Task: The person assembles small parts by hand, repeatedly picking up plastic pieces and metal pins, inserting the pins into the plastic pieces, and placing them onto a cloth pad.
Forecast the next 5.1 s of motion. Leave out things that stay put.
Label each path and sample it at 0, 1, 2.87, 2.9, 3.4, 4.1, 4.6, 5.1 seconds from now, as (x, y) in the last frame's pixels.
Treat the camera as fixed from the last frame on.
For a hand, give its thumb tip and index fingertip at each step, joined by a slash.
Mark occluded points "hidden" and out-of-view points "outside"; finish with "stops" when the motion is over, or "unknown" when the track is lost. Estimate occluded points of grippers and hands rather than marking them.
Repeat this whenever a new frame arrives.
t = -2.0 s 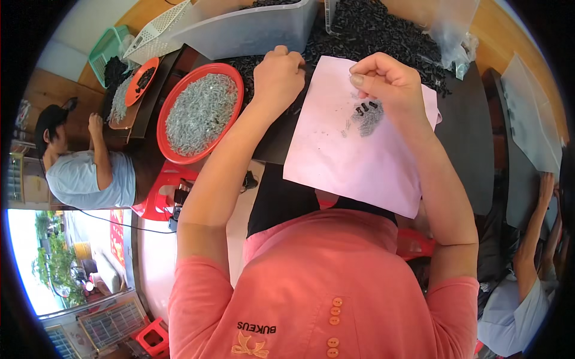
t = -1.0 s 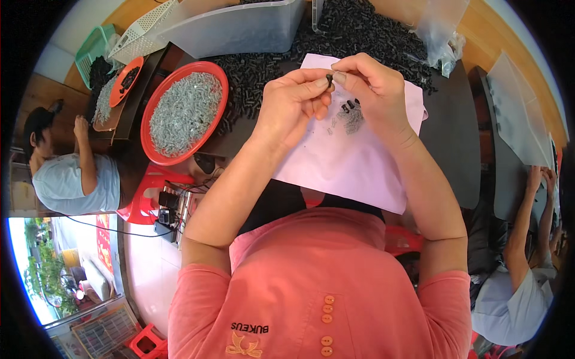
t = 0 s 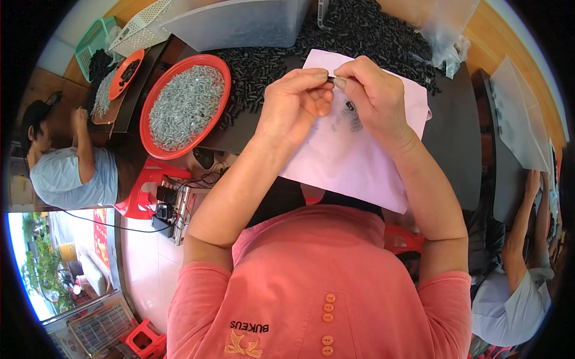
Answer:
black plastic tube piece: (330, 79) (333, 90) (326, 91) (327, 90) (322, 88) (324, 94) (319, 82) (324, 92)
small black plastic cap: hidden hidden (335, 84) (335, 84) (327, 84) (327, 90) (320, 77) hidden
left hand: (318, 73)/(325, 75) (328, 87)/(335, 85) (324, 94)/(330, 91) (324, 93)/(330, 91) (321, 93)/(322, 90) (324, 97)/(324, 95) (316, 85)/(318, 83) (320, 91)/(325, 98)
right hand: (347, 80)/(343, 76) (345, 85)/(338, 82) (340, 85)/(337, 80) (342, 84)/(337, 78) (335, 87)/(327, 81) (328, 96)/(321, 86) (330, 94)/(325, 73) (323, 99)/(331, 92)

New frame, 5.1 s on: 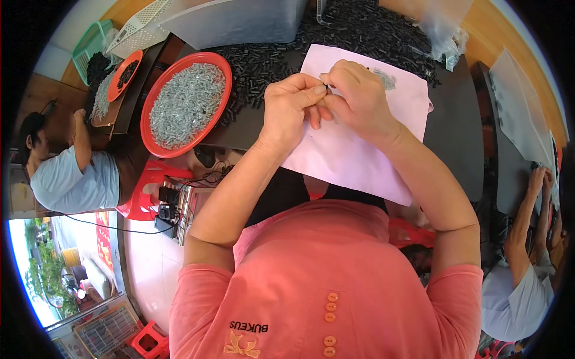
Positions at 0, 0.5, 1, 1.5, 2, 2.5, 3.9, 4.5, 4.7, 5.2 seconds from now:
left hand: (321, 86)/(327, 93) outside (323, 93)/(320, 89) (265, 120)/(260, 111) (278, 101)/(276, 92) (303, 105)/(303, 104) (349, 93)/(342, 92) (334, 85)/(333, 85) (325, 85)/(321, 86) (320, 89)/(319, 92)
right hand: (325, 94)/(333, 87) (354, 54)/(363, 35) (362, 81)/(359, 76) (346, 109)/(339, 106) (338, 114)/(336, 116) (335, 104)/(335, 105) (354, 75)/(352, 81) (344, 81)/(343, 83) (336, 82)/(336, 85) (344, 97)/(338, 93)

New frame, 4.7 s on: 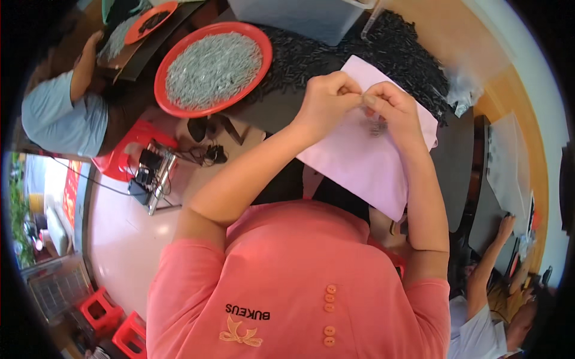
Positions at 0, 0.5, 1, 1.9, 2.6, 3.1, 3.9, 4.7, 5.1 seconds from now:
left hand: (360, 99)/(355, 98) (353, 100)/(351, 103) (358, 108)/(357, 115) (346, 103)/(342, 102) (333, 74)/(328, 70) (317, 81)/(325, 55) (322, 59)/(325, 53) (325, 60)/(328, 55) (335, 66)/(340, 58)
right hand: (369, 99)/(367, 102) (368, 115)/(365, 109) (367, 116)/(366, 107) (364, 121)/(367, 118) (358, 116)/(363, 114) (363, 114)/(367, 112) (360, 116)/(362, 113) stops

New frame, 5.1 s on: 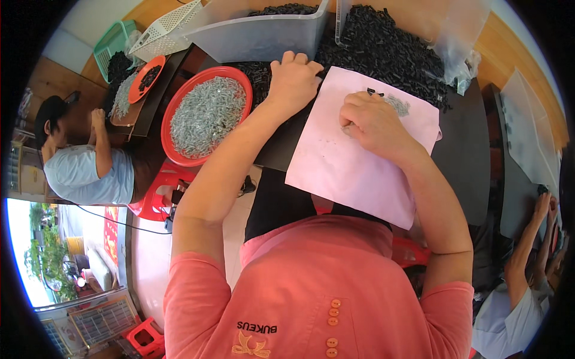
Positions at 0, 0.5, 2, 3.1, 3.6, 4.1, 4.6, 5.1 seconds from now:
black plastic tube piece: hidden hidden (341, 106) (336, 108) (331, 112) (323, 112) stops
left hand: (315, 79)/(318, 69) (305, 76)/(307, 70) (339, 111)/(338, 108) (335, 113)/(339, 108) (328, 112)/(332, 110) (318, 112)/(326, 105) stops
right hand: (351, 127)/(352, 124) (353, 116)/(353, 113) (352, 105)/(352, 103) (351, 107)/(349, 103) (344, 116)/(338, 113) (343, 139)/(340, 137) (344, 134)/(345, 131) (338, 135)/(339, 132)

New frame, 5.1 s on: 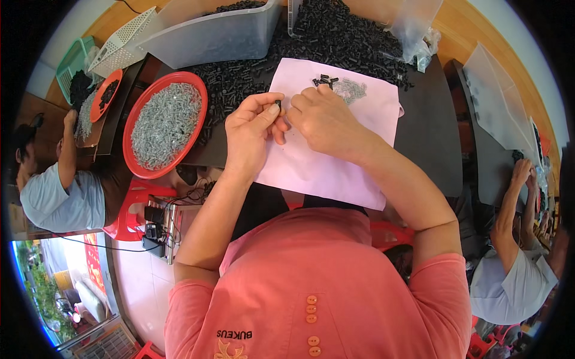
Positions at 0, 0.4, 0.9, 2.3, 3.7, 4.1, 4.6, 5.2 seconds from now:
black plastic tube piece: (278, 105) (279, 103) (296, 99) (294, 103) (293, 111) (291, 102) (295, 101) (294, 106)
small black plastic cap: hidden hidden (302, 94) hidden hidden (293, 96) (295, 96) (293, 102)
left hand: (275, 105)/(282, 99) (276, 106)/(282, 98) (294, 101)/(297, 99) (293, 108)/(296, 108) (296, 111)/(295, 110) (287, 107)/(291, 105) (294, 107)/(297, 107) (293, 109)/(297, 112)
right hand: (298, 126)/(299, 122) (307, 102)/(301, 99) (309, 92)/(296, 87) (307, 98)/(293, 96) (300, 103)/(291, 94) (304, 103)/(296, 87) (296, 110)/(298, 97) (296, 115)/(299, 104)

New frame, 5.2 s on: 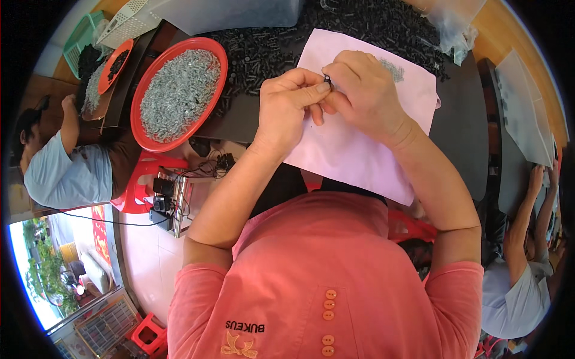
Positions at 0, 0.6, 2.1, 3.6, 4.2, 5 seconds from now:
black plastic tube piece: hidden hidden hidden (321, 88) (328, 72) (334, 81)
left hand: (326, 85)/(330, 89) outside (307, 59)/(303, 52) (320, 98)/(314, 90) (321, 73)/(319, 69) (334, 86)/(335, 84)
right hand: (329, 92)/(334, 80) (354, 55)/(362, 38) (350, 71)/(346, 68) (338, 75)/(337, 78) (345, 72)/(338, 68) (351, 75)/(342, 71)

